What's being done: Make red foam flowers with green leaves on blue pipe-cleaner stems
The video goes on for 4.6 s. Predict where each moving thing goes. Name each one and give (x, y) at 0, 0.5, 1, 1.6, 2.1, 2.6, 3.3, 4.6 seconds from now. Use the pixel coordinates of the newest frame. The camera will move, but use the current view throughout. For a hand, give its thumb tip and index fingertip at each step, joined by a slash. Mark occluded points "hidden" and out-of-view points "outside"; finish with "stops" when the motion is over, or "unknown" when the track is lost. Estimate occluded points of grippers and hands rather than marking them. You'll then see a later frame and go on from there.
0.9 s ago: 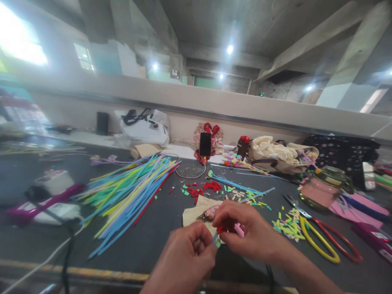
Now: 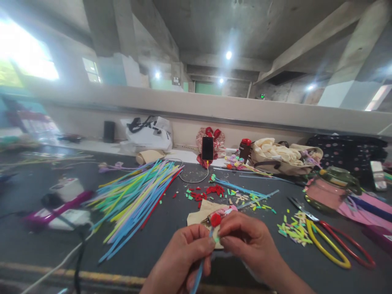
blue pipe-cleaner stem with red flower: (206, 249) (210, 251) (214, 248) (211, 253) (210, 254) (206, 247) (203, 233) (202, 235)
small green foam leaf: (216, 236) (227, 228) (224, 235) hidden hidden (214, 237) (207, 224) (206, 224)
left hand: (214, 239)/(208, 252) (217, 237)/(212, 250) (213, 246)/(218, 264) (209, 249)/(216, 270) (208, 251)/(212, 270) (204, 243)/(206, 262) (211, 230)/(210, 246) (204, 241)/(208, 233)
right hand: (222, 241)/(220, 242) (234, 241)/(232, 248) (231, 232)/(231, 239) (229, 240)/(229, 246) (224, 241)/(226, 247) (227, 225)/(219, 234) (211, 229)/(208, 217) (209, 224)/(210, 221)

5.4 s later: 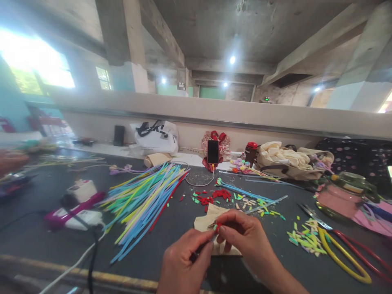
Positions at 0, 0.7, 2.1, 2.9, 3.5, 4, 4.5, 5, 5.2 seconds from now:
blue pipe-cleaner stem with red flower: (211, 238) (212, 239) (199, 235) (202, 237) (204, 242) (188, 244) (197, 241) (198, 238) (209, 240)
small green foam leaf: (215, 228) (215, 228) (196, 216) (197, 221) (199, 226) (182, 224) (193, 220) (193, 217) (201, 217)
small green foam leaf: hidden hidden hidden hidden hidden hidden hidden (235, 186) (230, 208)
left hand: (213, 244)/(220, 236) (214, 245)/(210, 238) (202, 227)/(200, 227) (205, 229)/(206, 225) (204, 237)/(204, 237) (198, 234)/(193, 238) (204, 232)/(200, 239) (203, 229)/(205, 243) (210, 227)/(213, 243)
right hand: (218, 230)/(217, 227) (219, 230)/(218, 226) (195, 241)/(199, 247) (202, 240)/(205, 249) (202, 246)/(203, 256) (244, 242)/(242, 249) (233, 193)/(233, 190) (234, 187)/(231, 184) (229, 206)/(226, 205)

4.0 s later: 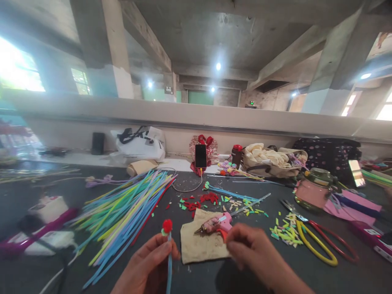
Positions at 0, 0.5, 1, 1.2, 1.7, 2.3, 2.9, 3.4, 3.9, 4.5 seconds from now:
blue pipe-cleaner stem with red flower: (169, 253) (181, 249) (181, 246) (191, 246) (183, 255) (180, 268) (178, 262) (183, 262) (176, 269) (182, 261)
small green foam leaf: (164, 233) (177, 228) (176, 225) (184, 224) (183, 230) (182, 238) hidden hidden hidden (194, 236)
small green foam leaf: hidden hidden (221, 189) (214, 211) (188, 242) (188, 255) (186, 246) (187, 248) (184, 259) (194, 246)
left hand: (180, 242)/(175, 246) (187, 238)/(184, 247) (185, 236)/(188, 250) (193, 232)/(196, 248) (188, 239)/(184, 247) (186, 248)/(181, 254) (181, 247)/(180, 254) (184, 245)/(186, 259) (184, 252)/(182, 268) (194, 243)/(190, 250)
right hand: (228, 244)/(226, 250) (220, 196)/(221, 192) (220, 190)/(217, 187) (213, 209)/(211, 208) (188, 241)/(192, 245) (187, 253)/(188, 258) (187, 251)/(186, 246) (191, 245)/(189, 250) (233, 215)/(230, 215) (232, 232)/(236, 237)

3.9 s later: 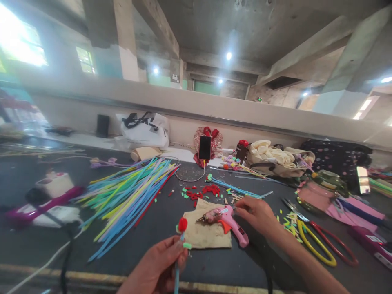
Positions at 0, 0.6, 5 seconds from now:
pink hot glue gun: (227, 218) (227, 217) (231, 211)
blue pipe-cleaner stem with red flower: (179, 254) (184, 247) (174, 238)
small green foam leaf: hidden (196, 225) (173, 210)
small green foam leaf: (187, 246) (196, 234) (182, 223)
left hand: (188, 239)/(185, 254) (196, 231)/(192, 237) (179, 221)/(176, 228)
right hand: (236, 208)/(233, 209) (233, 224)/(236, 230) (232, 216)/(226, 227)

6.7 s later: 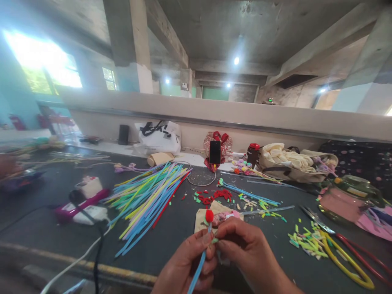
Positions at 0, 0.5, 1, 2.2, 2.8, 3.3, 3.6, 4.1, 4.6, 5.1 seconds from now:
blue pipe-cleaner stem with red flower: (205, 249) (202, 247) (203, 249) (203, 269) (205, 267) (207, 266) (207, 256) (208, 228) stops
small green foam leaf: (208, 223) (208, 223) (209, 223) hidden hidden hidden (214, 230) (209, 215) stops
small green foam leaf: (215, 241) (223, 224) (219, 223) (221, 244) (221, 244) (221, 244) (220, 231) (216, 218) (214, 217) (213, 217)
left hand: (213, 239)/(211, 242) (209, 235)/(210, 241) (210, 238)/(211, 247) (218, 256)/(217, 266) (217, 259)/(216, 266) (219, 255)/(214, 265) (217, 239)/(212, 251) (213, 226)/(210, 234) (215, 222)/(210, 233) (215, 223)/(208, 236)
right hand: (217, 245)/(216, 245) (231, 226)/(227, 229) (224, 229)/(220, 232) (229, 240)/(229, 249) (231, 239)/(235, 253) (230, 236)/(226, 246) (236, 224)/(232, 220) (222, 220)/(222, 223) (219, 212)/(218, 219) (218, 216)/(218, 225)

